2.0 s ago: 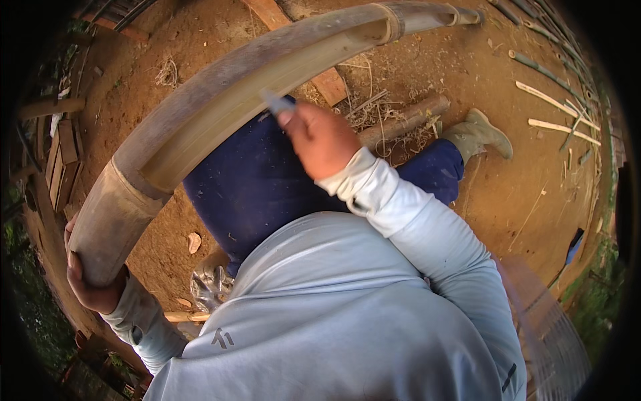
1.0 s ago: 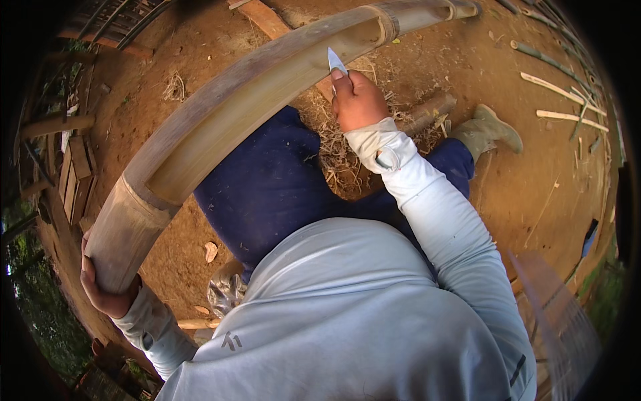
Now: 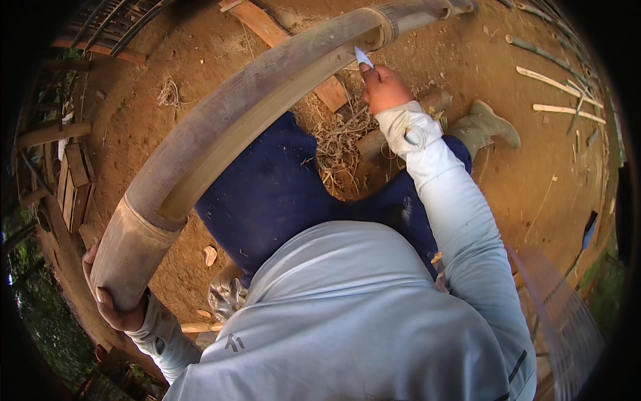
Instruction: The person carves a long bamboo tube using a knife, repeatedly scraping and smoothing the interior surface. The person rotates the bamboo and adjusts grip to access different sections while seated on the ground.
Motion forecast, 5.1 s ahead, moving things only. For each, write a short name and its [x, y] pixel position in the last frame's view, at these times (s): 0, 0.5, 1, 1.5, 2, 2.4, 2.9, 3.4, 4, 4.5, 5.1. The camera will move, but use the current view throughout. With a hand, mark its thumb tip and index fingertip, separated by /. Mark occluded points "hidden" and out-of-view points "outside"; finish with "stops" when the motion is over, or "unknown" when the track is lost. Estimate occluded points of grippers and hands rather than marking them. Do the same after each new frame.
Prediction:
long carved bamboo tube: [272, 84] [269, 85] [268, 88] [266, 85] [269, 78] [269, 73] [265, 74] [261, 74] [263, 74] [261, 74] [257, 76]
small knife with dark handle: [366, 66] [323, 95] [340, 79] [315, 93] [337, 74] [367, 58] [335, 87] [351, 61] [347, 64] [300, 99] [305, 101]
left hand: [95, 293]/[95, 242] [97, 293]/[96, 242] [96, 292]/[96, 241] [87, 282]/[95, 235] [79, 274]/[91, 235] [77, 268]/[87, 236] unknown
right hand: [360, 66]/[363, 84] [318, 97]/[329, 112] [332, 83]/[337, 100] [313, 96]/[322, 113] [336, 72]/[336, 88] [362, 55]/[358, 71] [332, 82]/[335, 97] [345, 62]/[338, 74] [334, 72]/[334, 85] [302, 101]/[305, 110] [305, 103]/[312, 118]

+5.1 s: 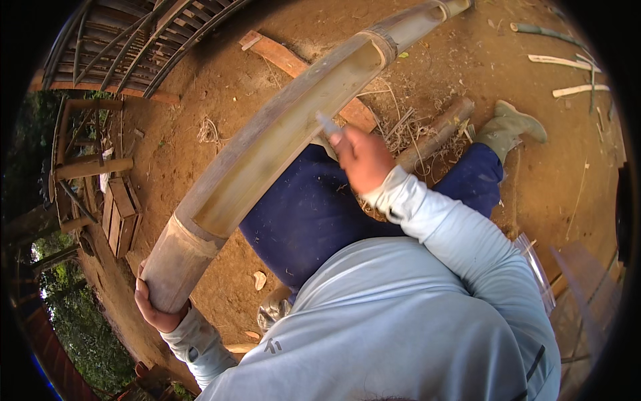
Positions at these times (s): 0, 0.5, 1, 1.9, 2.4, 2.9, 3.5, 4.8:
small knife with dark handle: [334, 132] [376, 82] [360, 98] [357, 96] [327, 139] [378, 82] [382, 81] [319, 146]
right hand: [334, 134]/[343, 147] [368, 90]/[367, 106] [356, 100]/[358, 110] [353, 102]/[352, 113] [325, 142]/[334, 146] [376, 87]/[373, 104] [376, 82]/[376, 98] [320, 150]/[329, 163]

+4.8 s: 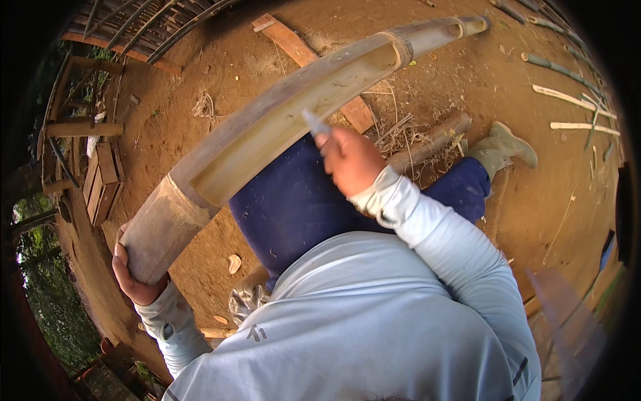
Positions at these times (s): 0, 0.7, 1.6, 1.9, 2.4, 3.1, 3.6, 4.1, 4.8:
long carved bamboo tube: [292, 104] [288, 110] [289, 114] [292, 108] [297, 102] [297, 111] [285, 130] [288, 116] [314, 97]
small knife with dark handle: [319, 130] [309, 143] [330, 118] [313, 149] [356, 109] [361, 109] [372, 103] [378, 86] [341, 120]
left hand: [111, 248]/[130, 221] [114, 251]/[136, 220] [118, 251]/[136, 218] [116, 247]/[136, 215] [137, 260]/[124, 222] [147, 282]/[128, 240] [179, 300]/[146, 258] [202, 302]/[124, 254] [192, 299]/[128, 257]
right hand: [320, 135]/[327, 149] [320, 130]/[322, 147] [322, 120]/[320, 136] [308, 151]/[313, 169] [333, 95]/[337, 100] [343, 108]/[343, 112] [354, 97]/[356, 105] [356, 84]/[359, 99] [314, 131]/[322, 118]

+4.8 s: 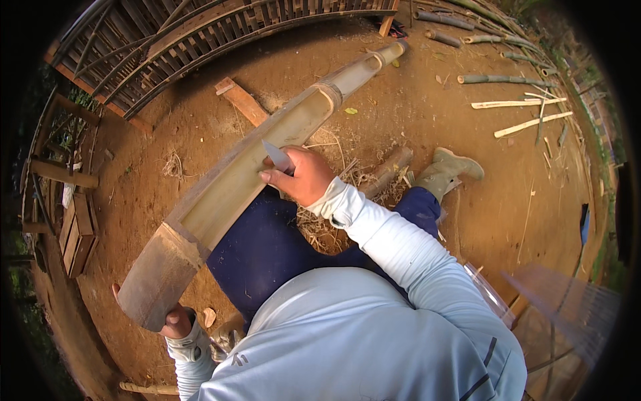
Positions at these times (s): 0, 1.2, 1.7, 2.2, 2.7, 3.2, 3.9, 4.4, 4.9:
long carved bamboo tube: [262, 148] [257, 159] [250, 164] [251, 161] [255, 167] [194, 214] [166, 253] [202, 203] [236, 157]
small knife with dark handle: [285, 165] [329, 140] [276, 179] [359, 143] [381, 188] [355, 175] [362, 176] [361, 182] [339, 177]
left hand: [172, 319]/[113, 286] [181, 313]/[149, 271] [181, 305]/[149, 263] [216, 293]/[183, 248] [201, 253]/[162, 226] [174, 325]/[135, 259] [130, 365]/[104, 285] [156, 356]/[104, 278] [107, 291]/[108, 258]
right hand: [265, 176]/[271, 166] [308, 153]/[307, 142] [274, 197]/[263, 174] [344, 155]/[347, 142] [367, 193]/[373, 197] [343, 179]/[345, 179] [355, 181]/[357, 178] [360, 181]/[357, 182] [337, 170]/[332, 175]

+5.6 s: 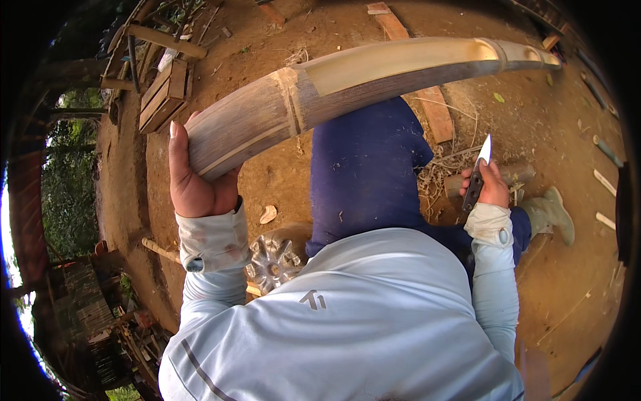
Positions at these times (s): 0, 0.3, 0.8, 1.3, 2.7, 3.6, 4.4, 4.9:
long carved bamboo tube: [393, 68] [393, 67] [396, 69] [408, 91] [417, 92] stops
small knife with dark handle: [480, 170] [480, 169] [480, 170] [469, 160] [464, 122] [465, 115] [429, 138] [449, 115]
left hand: [171, 126]/[204, 112] [172, 126]/[205, 112] [173, 127]/[205, 112] [201, 189]/[192, 133] [209, 212]/[187, 148] [212, 213]/[191, 149] [215, 209]/[192, 148] [214, 208]/[191, 146]
right hand: [483, 159]/[475, 159] [484, 158]/[476, 158] [483, 158]/[474, 158] [471, 156]/[464, 165] [464, 119]/[460, 137] [463, 113]/[457, 127] [427, 135]/[426, 154] [444, 116]/[436, 133]

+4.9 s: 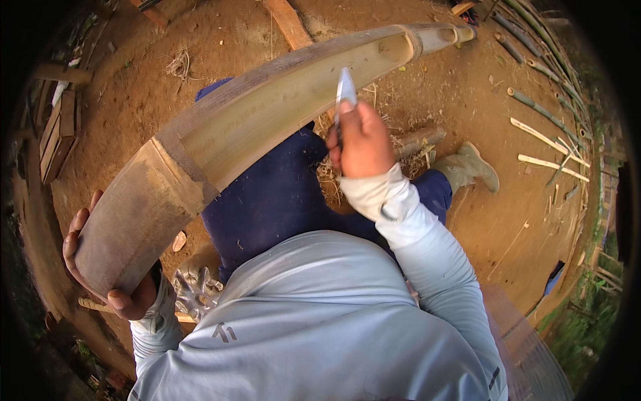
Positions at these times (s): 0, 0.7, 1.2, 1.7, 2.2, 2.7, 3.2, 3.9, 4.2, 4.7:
long carved bamboo tube: [302, 86] [306, 86] [305, 77] [298, 63] [301, 63] [324, 74] stops
small knife with dark handle: [346, 102] [337, 116] [405, 89] [349, 102] [353, 99] [397, 80] [365, 91] [360, 93] [360, 97] [376, 90]
left hand: [112, 301]/[70, 227] [118, 301]/[72, 224] [98, 288]/[68, 214] [66, 259]/[65, 196] [72, 262]/[65, 196] [113, 298]/[69, 222] [139, 310]/[78, 247] [140, 311]/[78, 249] [140, 308]/[79, 247] [137, 310]/[78, 243]
right hand: [340, 105]/[332, 126] [335, 119]/[330, 143] [391, 77]/[390, 78] [341, 114]/[352, 64] [347, 113]/[351, 65] [397, 78]/[390, 73] [370, 88]/[364, 100] [360, 93]/[358, 107] [359, 99]/[356, 111] [371, 91]/[369, 108]

